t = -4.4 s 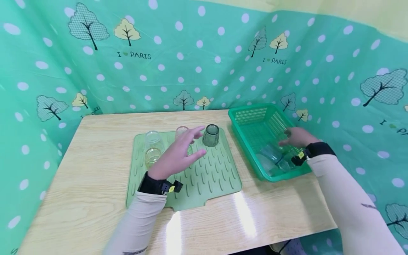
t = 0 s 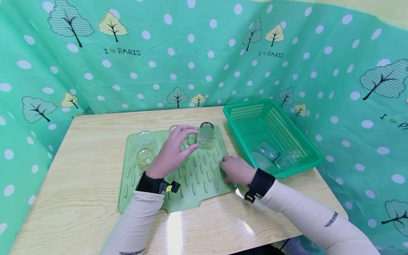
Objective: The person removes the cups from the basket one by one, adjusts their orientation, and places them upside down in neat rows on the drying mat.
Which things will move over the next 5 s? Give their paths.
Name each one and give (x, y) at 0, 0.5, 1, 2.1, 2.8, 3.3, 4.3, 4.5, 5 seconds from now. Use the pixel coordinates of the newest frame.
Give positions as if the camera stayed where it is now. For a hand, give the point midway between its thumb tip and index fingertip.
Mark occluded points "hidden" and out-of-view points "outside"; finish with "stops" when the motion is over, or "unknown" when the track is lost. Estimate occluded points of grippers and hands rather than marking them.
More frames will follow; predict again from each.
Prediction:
light green glass cup: (202, 139) (202, 139) (202, 146) (212, 152) (209, 152) (203, 153) stops
blue-gray glass cup: (268, 152) (268, 152) (268, 152) (268, 152) (268, 152) (268, 152) (261, 148) (258, 147) (257, 147)
left hand: (196, 139) (197, 142) (201, 147) (212, 153) (210, 154) (174, 139) (135, 127) (137, 127) (139, 127)
right hand: (221, 177) (221, 176) (221, 174) (220, 173) (217, 174) (258, 137) (257, 146) stops

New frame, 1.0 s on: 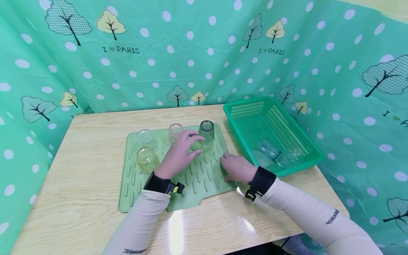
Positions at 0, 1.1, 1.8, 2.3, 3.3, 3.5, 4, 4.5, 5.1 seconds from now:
light green glass cup: (202, 145) (212, 150) (209, 151) (205, 151) stops
blue-gray glass cup: (270, 149) (270, 149) (270, 149) (270, 149) (262, 146) (259, 146) stops
left hand: (201, 146) (212, 152) (210, 152) (173, 138) (134, 126) (136, 126) (138, 126) unknown
right hand: (221, 173) (221, 172) (217, 172) (258, 135) (258, 145) (256, 144) (255, 145) (254, 144) (254, 142)

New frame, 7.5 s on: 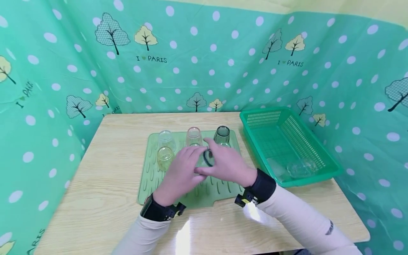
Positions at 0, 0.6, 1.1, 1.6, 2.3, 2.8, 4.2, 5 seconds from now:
blue-gray glass cup: (205, 158) (168, 177) stops
clear glass cup: (302, 168) (302, 168) (302, 168) (302, 168) (302, 168) (302, 168) hidden (293, 161)
left hand: (204, 161) (171, 174) (169, 177) (167, 177) (181, 141) (186, 128) (183, 121) (152, 118)
right hand: (197, 154) (214, 178) (216, 175) (218, 157) (209, 136) (203, 128) (251, 128) (299, 164)

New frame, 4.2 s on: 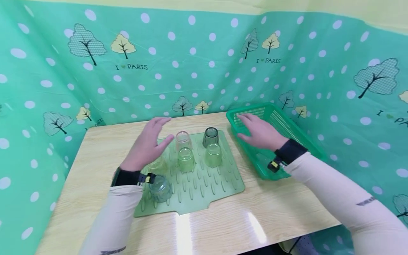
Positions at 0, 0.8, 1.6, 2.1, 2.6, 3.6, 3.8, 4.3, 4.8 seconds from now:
clear glass cup: hidden (282, 155) (277, 153) (277, 153) (275, 134) (195, 157) (188, 162) (183, 164) (177, 171)
left hand: (169, 126) (136, 126) (136, 128) (146, 130) (156, 135) (193, 157) (195, 163) (188, 163) (181, 169)
right hand: (236, 126) (285, 156) (276, 156) (276, 156) (275, 136) (199, 158) (193, 163) (186, 165) (204, 179)

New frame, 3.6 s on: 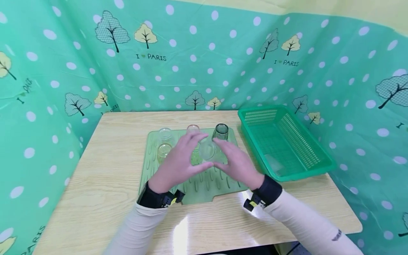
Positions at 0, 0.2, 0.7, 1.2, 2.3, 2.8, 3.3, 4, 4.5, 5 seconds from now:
clear glass cup: (208, 149) (201, 154) (195, 156) (189, 162) (198, 174) stops
left hand: (208, 150) (208, 155) (201, 155) (194, 161) (202, 170) (199, 178) (198, 148) (175, 116) (171, 121) (165, 119)
right hand: (211, 152) (205, 156) (198, 157) (213, 173) (218, 176) (212, 163) (209, 134) (217, 117) (220, 117) (251, 114)

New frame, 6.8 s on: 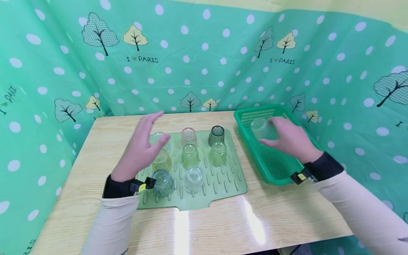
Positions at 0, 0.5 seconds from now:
frosted translucent cup: (264, 129) (226, 158)
left hand: (165, 124) (218, 158)
right hand: (264, 133) (223, 159)

